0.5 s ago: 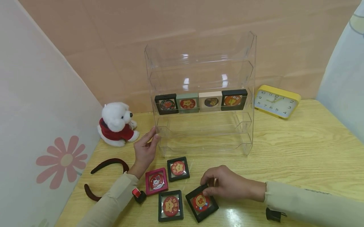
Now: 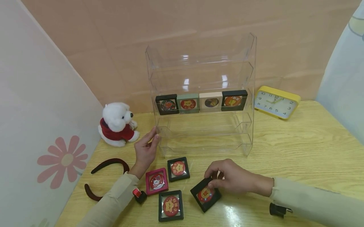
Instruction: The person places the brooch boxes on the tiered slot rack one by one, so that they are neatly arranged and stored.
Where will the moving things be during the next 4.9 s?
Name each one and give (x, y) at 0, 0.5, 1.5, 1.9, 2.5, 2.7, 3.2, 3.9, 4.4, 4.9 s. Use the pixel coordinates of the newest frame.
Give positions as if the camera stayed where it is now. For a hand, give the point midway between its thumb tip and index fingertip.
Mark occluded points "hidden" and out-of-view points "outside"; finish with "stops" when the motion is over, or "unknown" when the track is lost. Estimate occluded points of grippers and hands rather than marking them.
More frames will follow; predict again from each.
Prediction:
black brooch box with red badge: (205, 194) (209, 176) (208, 153) (205, 143) (198, 135) (195, 131) (186, 126) (179, 122) (177, 124) (175, 125)
right hand: (210, 186) (216, 168) (218, 148) (216, 139) (208, 131) (205, 128) (196, 122) (187, 120) (185, 122) (182, 122)

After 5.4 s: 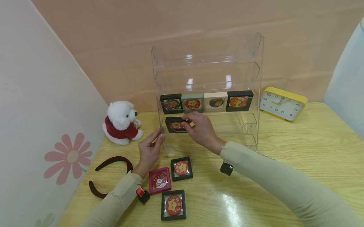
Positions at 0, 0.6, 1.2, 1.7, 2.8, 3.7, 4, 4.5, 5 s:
right hand: (184, 122) (182, 123) (183, 122) (182, 131) (189, 158) (189, 167) (189, 167) (191, 170) (191, 171)

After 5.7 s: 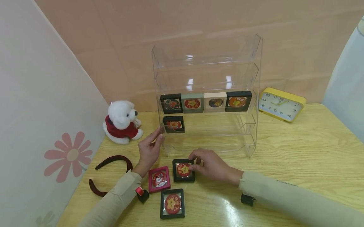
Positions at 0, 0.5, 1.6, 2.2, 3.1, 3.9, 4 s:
black brooch box with red badge: (184, 170) (185, 167) (191, 144) (195, 128) (194, 121) (194, 125) (194, 125)
right hand: (192, 167) (193, 164) (200, 141) (206, 124) (204, 118) (202, 122) (202, 123)

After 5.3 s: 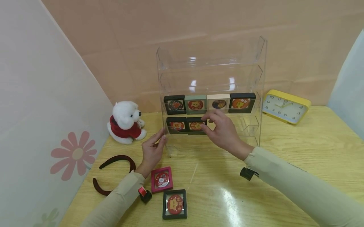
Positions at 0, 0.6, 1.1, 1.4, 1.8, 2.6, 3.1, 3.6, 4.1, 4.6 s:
right hand: (204, 124) (190, 145) (183, 166) (182, 178) (182, 196) (184, 207) (185, 205) (185, 203) (184, 210) (183, 201)

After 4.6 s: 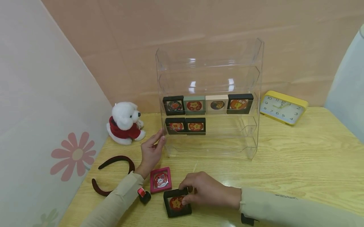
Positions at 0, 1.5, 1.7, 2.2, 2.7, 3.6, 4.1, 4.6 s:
black brooch box with red star badge: (177, 202) (220, 154) (224, 149) (226, 130) (221, 123) (217, 126) stops
right hand: (182, 201) (231, 151) (235, 145) (238, 126) (234, 119) (226, 122) stops

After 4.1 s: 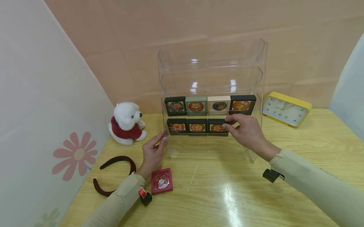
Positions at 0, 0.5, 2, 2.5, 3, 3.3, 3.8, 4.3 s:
pink brooch box: (162, 181) (162, 181) (162, 181) (162, 181) (161, 181) (162, 181) (169, 183) (174, 187)
right hand: (228, 124) (229, 124) (179, 158) (169, 176) (168, 177) (167, 180) (174, 183) (178, 186)

